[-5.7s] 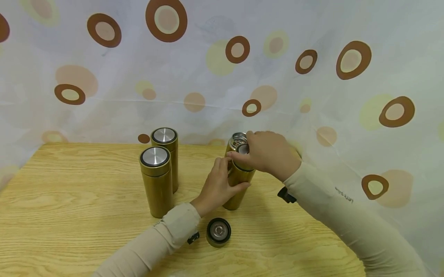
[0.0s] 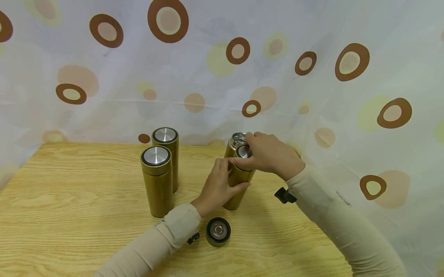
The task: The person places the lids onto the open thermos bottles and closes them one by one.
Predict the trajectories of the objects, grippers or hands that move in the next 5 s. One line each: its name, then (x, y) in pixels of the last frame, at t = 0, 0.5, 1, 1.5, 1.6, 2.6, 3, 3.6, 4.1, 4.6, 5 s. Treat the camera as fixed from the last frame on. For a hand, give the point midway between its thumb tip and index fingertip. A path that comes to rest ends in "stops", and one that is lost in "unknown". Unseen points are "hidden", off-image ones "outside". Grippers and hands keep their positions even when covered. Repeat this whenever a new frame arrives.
left hand: (248, 171) (247, 170) (246, 170) (246, 170) (246, 170) (247, 170) (247, 170) (247, 171) (247, 171) (246, 170) (241, 164)
right hand: (245, 156) (245, 155) (243, 158) (247, 160) (247, 160) (244, 157) (246, 160) (244, 156) (244, 155) (243, 157) (257, 144)

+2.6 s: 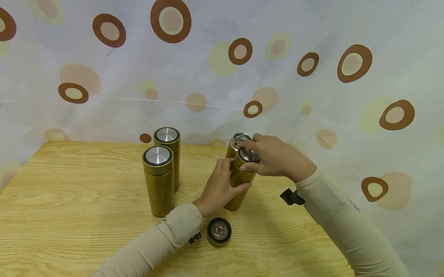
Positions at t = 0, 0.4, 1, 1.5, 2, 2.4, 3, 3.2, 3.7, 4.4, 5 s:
gold thermos lid with silver top: (219, 232) (219, 232) (219, 232) (219, 232) (219, 232) (219, 232) (219, 232) (219, 232) (218, 232) (226, 229) (261, 222)
left hand: (248, 170) (248, 171) (248, 171) (248, 171) (248, 170) (242, 165) (222, 159) (222, 160) (223, 159) (226, 154) (234, 148)
right hand: (245, 157) (248, 161) (246, 157) (246, 156) (244, 157) (259, 144) (239, 222) (228, 226) (222, 230) (228, 227) (260, 218)

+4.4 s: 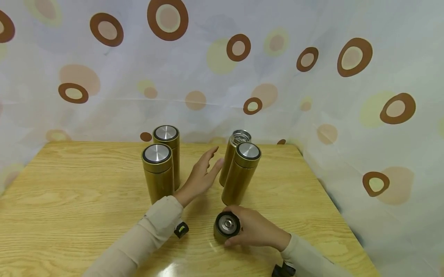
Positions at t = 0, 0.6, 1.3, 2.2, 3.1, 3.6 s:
gold thermos lid with silver top: (227, 226) (261, 219) (274, 217) (278, 207) (285, 150) (258, 123)
left hand: (225, 152) (233, 146) (236, 147) stops
right hand: (229, 224) (260, 214) (273, 212) (277, 202) (289, 141) (256, 121)

